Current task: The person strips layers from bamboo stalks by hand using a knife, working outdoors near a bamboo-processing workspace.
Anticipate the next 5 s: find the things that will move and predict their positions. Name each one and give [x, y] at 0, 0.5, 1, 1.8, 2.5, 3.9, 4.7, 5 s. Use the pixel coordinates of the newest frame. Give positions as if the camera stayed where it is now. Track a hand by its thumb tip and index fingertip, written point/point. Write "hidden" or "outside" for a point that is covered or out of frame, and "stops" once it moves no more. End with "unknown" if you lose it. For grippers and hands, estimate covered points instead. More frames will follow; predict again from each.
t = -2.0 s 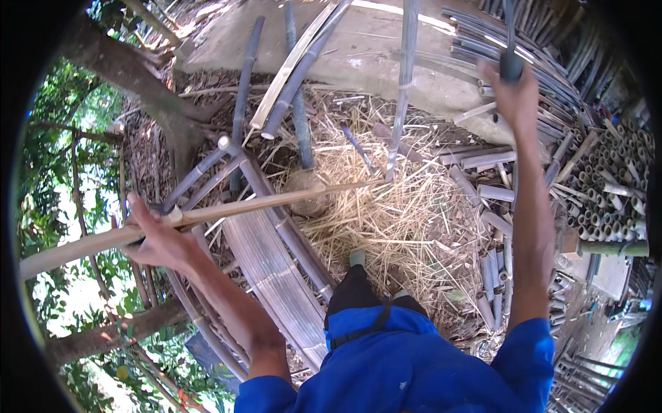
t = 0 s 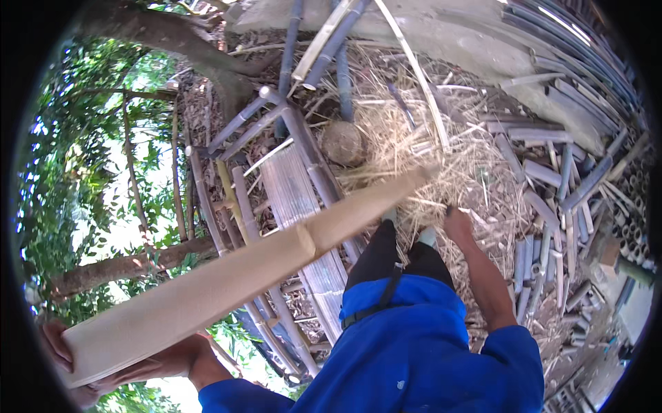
machete with black handle: [446, 202] [443, 205] [444, 207] [284, 143] [420, 145] outside [344, 74] outside
wide green bamboo slat: hidden [233, 190] [210, 143] [155, 237] [196, 236] [347, 70] [344, 62] [380, 44]
right hand: [440, 217]/[449, 210] [449, 235]/[459, 231] [449, 245]/[461, 242] [316, 180]/[321, 160] [416, 171]/[428, 160] [457, 277]/[531, 195] [422, 293]/[479, 230] [462, 266]/[522, 187]

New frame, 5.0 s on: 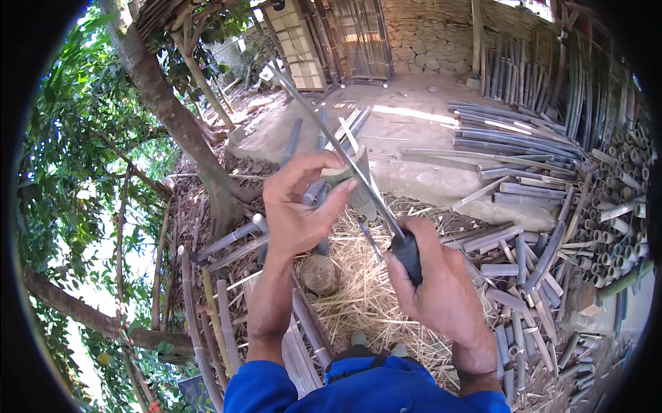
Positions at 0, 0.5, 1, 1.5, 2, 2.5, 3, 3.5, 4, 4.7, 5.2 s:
machete with black handle: [357, 173] [396, 194] [394, 196] [407, 187] [381, 208] [375, 226] [263, 170] [269, 182] [316, 164] [368, 209] [385, 204]
wide green bamboo slat: [357, 188] [366, 159] [377, 156] [394, 124] [337, 133] [284, 163] [274, 196] [281, 198] [310, 183] [319, 173] [323, 146]
left hand: [347, 188]/[337, 162] [374, 137]/[366, 127] [406, 121]/[403, 104] [428, 120]/[416, 117] [351, 112]/[339, 101] [255, 127]/[241, 120] [260, 183]/[242, 173] [269, 186]/[253, 174] [179, 74]/[183, 72] [322, 150]/[314, 137] [326, 109]/[322, 97]
right hand: [392, 263]/[405, 224] [400, 232]/[411, 214] [392, 222]/[392, 223] [421, 217]/[430, 205] [390, 254]/[397, 238] [387, 263]/[393, 231] [317, 235]/[314, 198] [321, 243]/[321, 204] [347, 229]/[355, 199] [369, 235]/[376, 233] [404, 261]/[409, 247]

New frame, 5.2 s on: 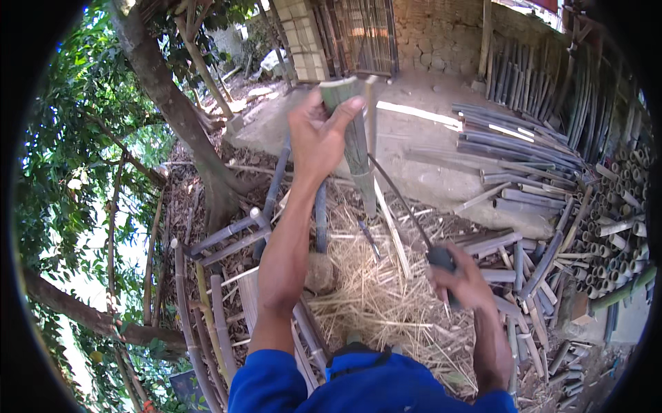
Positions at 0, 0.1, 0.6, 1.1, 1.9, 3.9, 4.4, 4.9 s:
machete with black handle: [410, 212] [425, 226] [506, 181] [509, 209] [537, 214] [408, 263] [337, 225] [312, 246]
wide green bamboo slat: [355, 147] [360, 144] [467, 192] [487, 221] [525, 228] hidden [294, 212] [276, 216]
left hand: [363, 105]/[357, 91] [361, 99]/[356, 86] [470, 173]/[475, 150] [489, 201]/[500, 183] [597, 125]/[598, 112] unknown
right hand: [427, 273]/[430, 258] [446, 295]/[446, 273] [487, 284]/[508, 248] [485, 304]/[512, 265] [518, 297]/[534, 273] [400, 302]/[411, 279] [345, 302]/[357, 280] [318, 268]/[327, 257]

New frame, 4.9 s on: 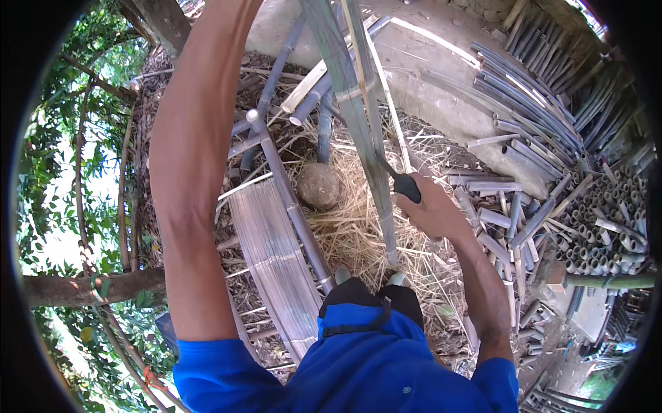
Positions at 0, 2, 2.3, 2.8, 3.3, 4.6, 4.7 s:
machete with black handle: [385, 165] [385, 206] [396, 208] [406, 245] [416, 194] outside outside
wide green bamboo slat: [359, 119] [368, 169] [379, 178] [393, 175] [386, 141] [320, 97] [300, 104]
thin bamboo strip: hidden hidden hidden [407, 186] [382, 149] stops
right hand: [396, 196]/[401, 181] [400, 226]/[402, 224] [408, 225]/[409, 219] [408, 257]/[408, 254] [414, 211]/[419, 211] outside/[305, 5] [265, 12]/[280, 12]

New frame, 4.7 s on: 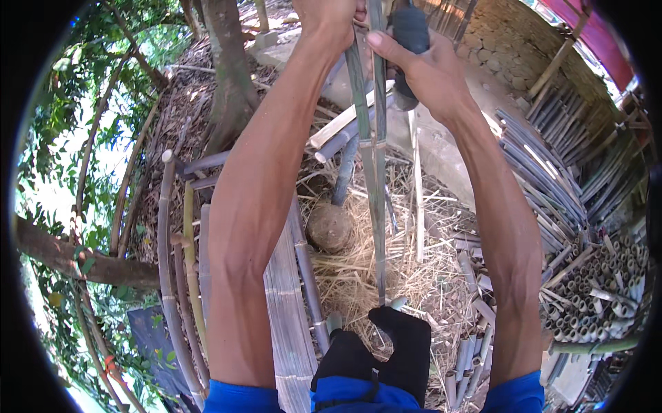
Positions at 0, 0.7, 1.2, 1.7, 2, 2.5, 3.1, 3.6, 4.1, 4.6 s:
machete with black handle: [408, 26] [418, 86] [413, 157] [416, 181] [468, 174] [396, 187] [310, 284] [345, 288] [404, 283] [320, 323]
wide green bamboo slat: [372, 150] [322, 179] [384, 208] [395, 229] [360, 250] [384, 217] [210, 330] [263, 400] [259, 403] [256, 405]
right hand: [367, 41]/[374, 47] [414, 43]/[417, 53] [397, 128]/[402, 126] [401, 188]/[402, 196] [451, 180]/[450, 185] [381, 221]/[388, 213] [337, 313]/[341, 294] [370, 301]/[368, 289] [409, 288]/[414, 284] [362, 341]/[356, 330]

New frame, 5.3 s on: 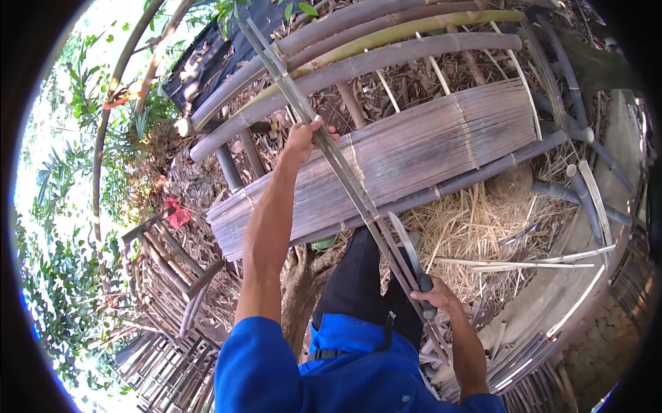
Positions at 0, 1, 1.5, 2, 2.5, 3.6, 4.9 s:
machete with black handle: [411, 253] [465, 214] [471, 230] [461, 229] [457, 222] [451, 216] [472, 269]
wide green bamboo slat: [346, 178] [326, 189] [373, 111] [370, 114] [365, 128] [352, 127] [401, 110]
left hand: [320, 114]/[324, 121] [382, 212]/[366, 201] [325, 137]/[313, 146] [344, 126]/[332, 134] [354, 146]/[338, 127] [348, 142]/[340, 121] [379, 136]/[378, 127]
right hand: [411, 297]/[417, 285] [462, 246]/[472, 233] [457, 246]/[472, 240] [449, 260]/[463, 257] [448, 255]/[461, 251] [445, 252]/[456, 247] [444, 280]/[446, 284]

